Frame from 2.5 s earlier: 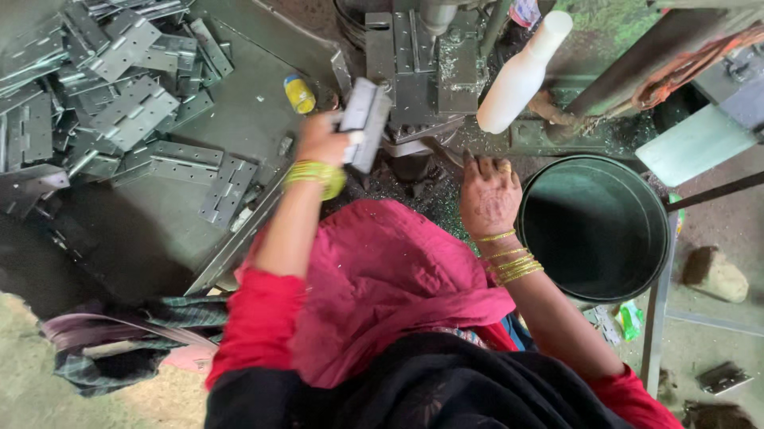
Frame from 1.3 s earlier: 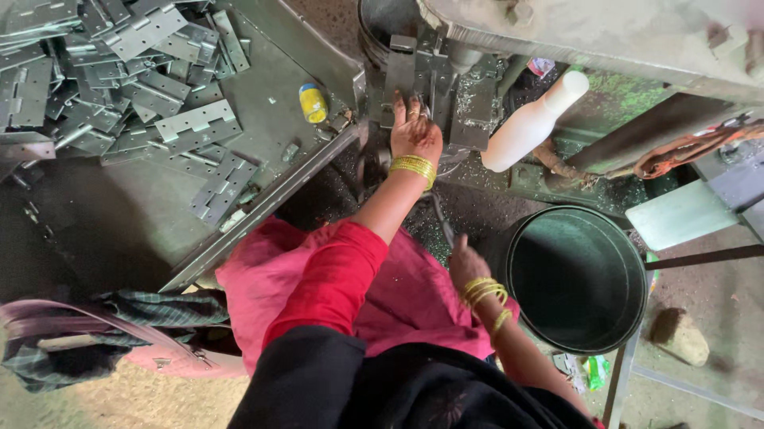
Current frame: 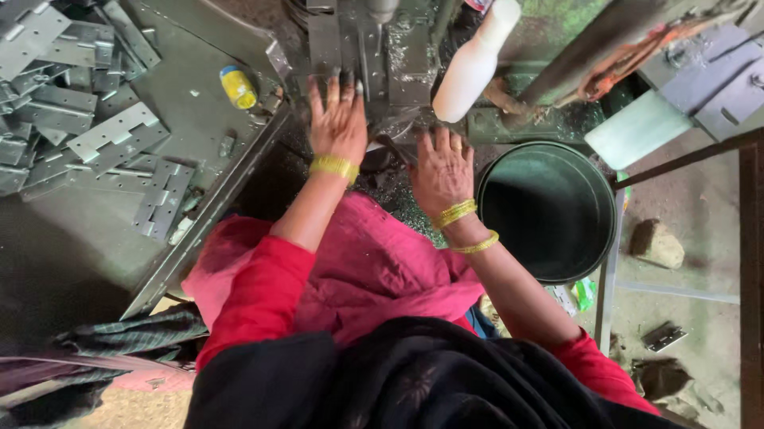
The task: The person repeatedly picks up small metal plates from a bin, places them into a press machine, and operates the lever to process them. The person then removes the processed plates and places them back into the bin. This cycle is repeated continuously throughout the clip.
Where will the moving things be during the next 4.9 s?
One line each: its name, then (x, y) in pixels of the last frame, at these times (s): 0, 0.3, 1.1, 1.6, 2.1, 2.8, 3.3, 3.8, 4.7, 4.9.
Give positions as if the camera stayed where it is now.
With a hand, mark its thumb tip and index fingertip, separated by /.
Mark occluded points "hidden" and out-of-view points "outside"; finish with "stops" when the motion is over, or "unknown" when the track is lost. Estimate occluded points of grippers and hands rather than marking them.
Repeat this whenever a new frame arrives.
bent metal press lever: (400, 153) (401, 163) (409, 161) (414, 168) (417, 186) (417, 181) (418, 182) (416, 191) (402, 181) (410, 187)
steel hinge plate: (352, 60) (364, 55) (367, 54) (371, 79) (375, 57) (375, 43) (375, 33) hidden hidden hidden
steel hinge plate: (164, 199) (164, 199) (164, 199) (164, 199) (164, 199) (164, 199) (164, 199) (164, 199) (352, 104) (374, 107)
left hand: (358, 105)/(358, 75) (379, 88)/(373, 66) (380, 114)/(387, 103) (370, 113)/(371, 110) (370, 102)/(368, 93) (364, 79)/(350, 55) (364, 65)/(349, 44) (273, 132)/(259, 111) (326, 118)/(324, 106) (388, 129)/(381, 105)
right hand: (417, 174)/(429, 142) (416, 169)/(433, 138) (418, 166)/(428, 150) (423, 191)/(436, 182) (434, 211)/(439, 203) (435, 213)/(441, 205) (434, 213)/(442, 205) (423, 217)/(436, 201) (409, 197)/(419, 180) (411, 197)/(419, 181)

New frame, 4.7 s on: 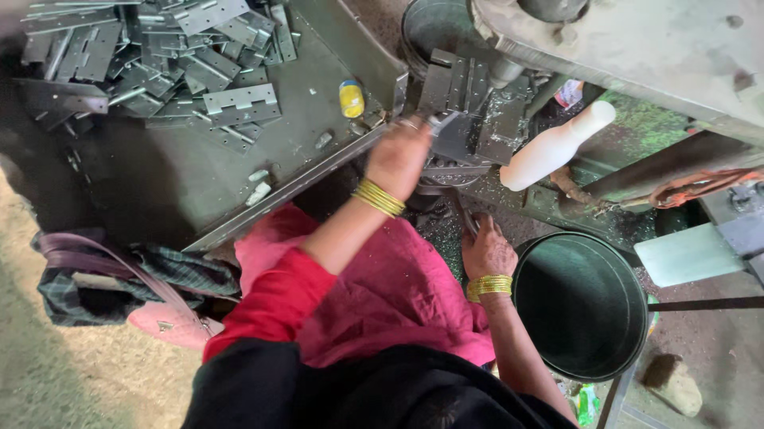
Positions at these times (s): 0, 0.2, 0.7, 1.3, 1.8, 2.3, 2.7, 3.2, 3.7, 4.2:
bent metal press lever: (462, 214) (468, 221) (466, 213) (458, 232) (453, 229) (453, 232) (449, 230) (460, 202) (474, 208) (458, 229)
steel hinge plate: (449, 135) (462, 144) (462, 118) (470, 106) (468, 103) (460, 100) (451, 101) (463, 119) (464, 121) (469, 113)
left hand: (420, 140)/(422, 130) (466, 166)/(466, 144) (448, 157)/(445, 151) (451, 151)/(452, 135) (442, 145)/(435, 161) (447, 133)/(439, 126) (439, 123)/(442, 107) (447, 138)/(439, 125) (450, 151)/(451, 133) (454, 147)/(455, 136)
right hand: (464, 231)/(477, 218) (467, 231)/(478, 219) (465, 236)/(478, 218) (459, 258)/(468, 247) (461, 264)/(469, 259) (464, 269)/(468, 263) (460, 264)/(466, 256) (473, 226)/(487, 210) (472, 222)/(491, 214) (468, 254)/(475, 251)

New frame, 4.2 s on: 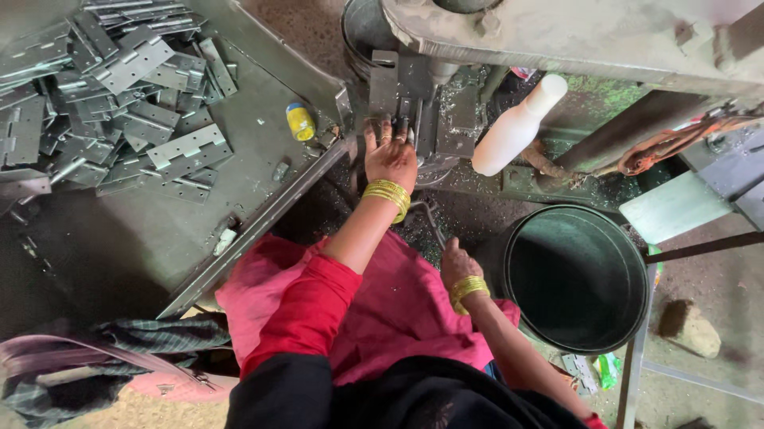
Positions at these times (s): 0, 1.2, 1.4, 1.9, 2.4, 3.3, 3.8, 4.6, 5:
bent metal press lever: (434, 226) (434, 231) (435, 224) (417, 210) (426, 194) (435, 222) (435, 222) (432, 217) (430, 217)
steel hinge plate: (414, 113) (417, 77) (415, 72) hidden hidden hidden hidden hidden hidden
steel hinge plate: (189, 151) (189, 151) (189, 151) (182, 151) (326, 142) (403, 119) (403, 111) (393, 80) (395, 84)
left hand: (408, 149)/(408, 137) (407, 98)/(398, 72) (407, 102)/(405, 80) (216, 166)/(191, 132) (313, 141)/(313, 124) (411, 146)/(404, 139) (408, 144)/(405, 129) (404, 126)/(400, 111) (401, 128)/(401, 108)
right hand: (448, 250)/(455, 245) (447, 255)/(453, 242) (447, 256)/(452, 245) (440, 215)/(449, 193) (443, 200)/(458, 184) (444, 247)/(453, 237) (443, 252)/(454, 242) (438, 251)/(450, 247) (436, 240)/(450, 232)

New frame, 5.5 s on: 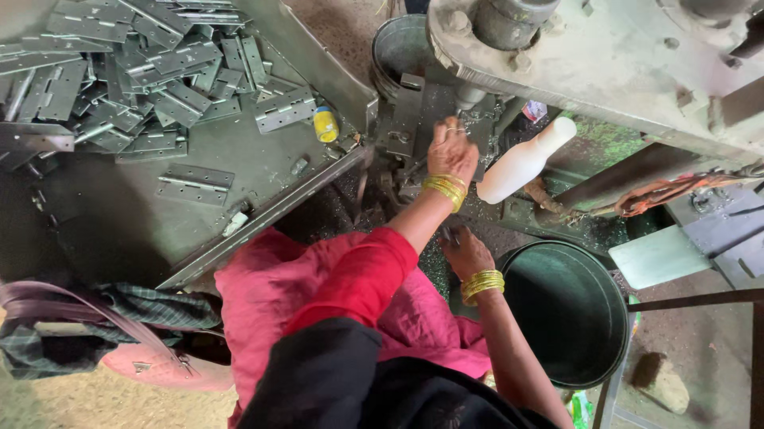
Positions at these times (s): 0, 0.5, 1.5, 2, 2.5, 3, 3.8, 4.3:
bent metal press lever: (445, 231) (443, 241) (440, 251) (438, 248) (449, 239) (436, 231) (436, 246) (439, 251)
steel hinge plate: (442, 113) (437, 128) (446, 120) (433, 100) hidden hidden hidden hidden
steel hinge plate: (285, 110) (285, 110) (285, 110) (285, 110) (292, 118) (344, 156) (434, 126) (439, 123)
left hand: (460, 147)/(457, 144) (429, 165)/(431, 150) (429, 144)/(434, 121) (429, 140)/(427, 123) (298, 136)/(291, 104) (337, 162)/(328, 141) (427, 166)/(426, 157) (425, 163)/(427, 146)
right hand: (441, 242)/(453, 233) (439, 263)/(453, 256) (441, 269)/(452, 262) (445, 270)/(441, 282) (448, 255)/(460, 246) (440, 253)/(454, 241) (434, 275)/(446, 269) (439, 270)/(454, 268)

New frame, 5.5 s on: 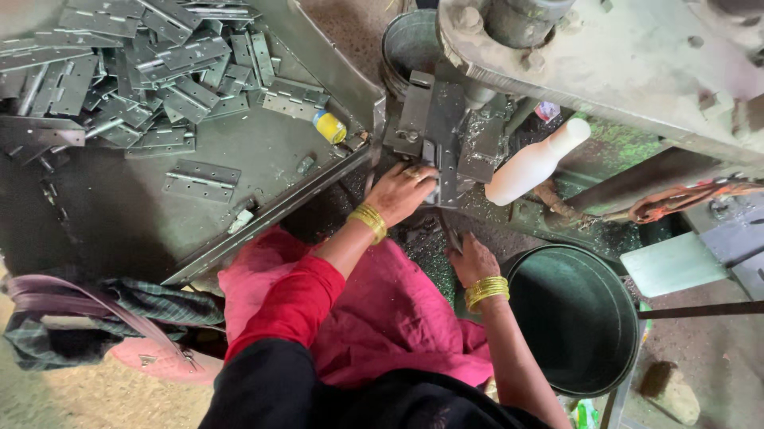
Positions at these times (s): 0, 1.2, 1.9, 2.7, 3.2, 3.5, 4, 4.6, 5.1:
bent metal press lever: (448, 229) (443, 243) (441, 243) (450, 240) (449, 217) (439, 215) (452, 220) (450, 222) (451, 229)
steel hinge plate: (439, 169) (440, 118) (441, 105) hidden hidden hidden hidden hidden hidden
steel hinge plate: (294, 100) (294, 100) (294, 100) (280, 118) (278, 156) (253, 147) (356, 39) (390, 80) (444, 130)
steel hinge plate: hidden hidden hidden hidden hidden (264, 157) (261, 173) stops
left hand: (430, 188)/(436, 182) (430, 143)/(430, 146) (437, 155)/(436, 142) (293, 125)/(290, 104) (280, 168)/(250, 151) (266, 166)/(237, 159) (343, 84)/(335, 58) (374, 113)/(381, 100) (440, 188)/(451, 162)
right hand: (445, 250)/(460, 239) (448, 268)/(461, 258) (440, 275)/(452, 270) (469, 246)/(478, 239) (467, 226)/(476, 222) (457, 227)/(469, 222) (466, 233)/(471, 227) (457, 233)/(469, 228) (449, 239)/(460, 230)

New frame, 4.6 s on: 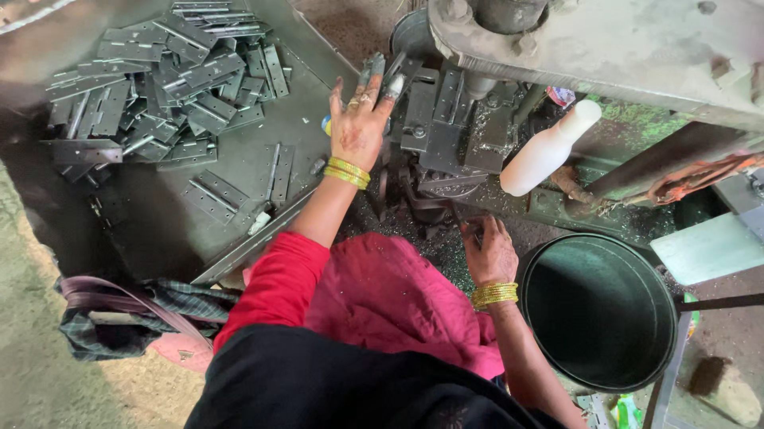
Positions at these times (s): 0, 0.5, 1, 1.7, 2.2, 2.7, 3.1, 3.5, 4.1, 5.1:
bent metal press lever: (458, 214) (461, 222) (460, 246) (455, 238) (451, 243) (456, 218) (455, 222) (458, 230) (458, 230) (453, 252)
steel hinge plate: (392, 79) (448, 124) (454, 126) (450, 110) (449, 103) (440, 161) (448, 116) (447, 122) (443, 126) (452, 106)
left hand: (379, 111)/(386, 99) (447, 181)/(458, 156) (439, 162)/(439, 151) (441, 143)/(441, 127) (445, 132)/(441, 117) (429, 187)/(435, 174) (454, 155)/(455, 143) (443, 157)/(440, 150) (434, 159)/(432, 153) (449, 131)/(444, 110)
right hand: (465, 225)/(477, 220) (458, 232)/(470, 223) (454, 270)/(467, 263) (460, 259)/(473, 251) (454, 270)/(467, 261) (471, 226)/(482, 213) (464, 230)/(478, 216) (456, 251)/(470, 241) (457, 261)/(471, 257) (455, 275)/(467, 265)

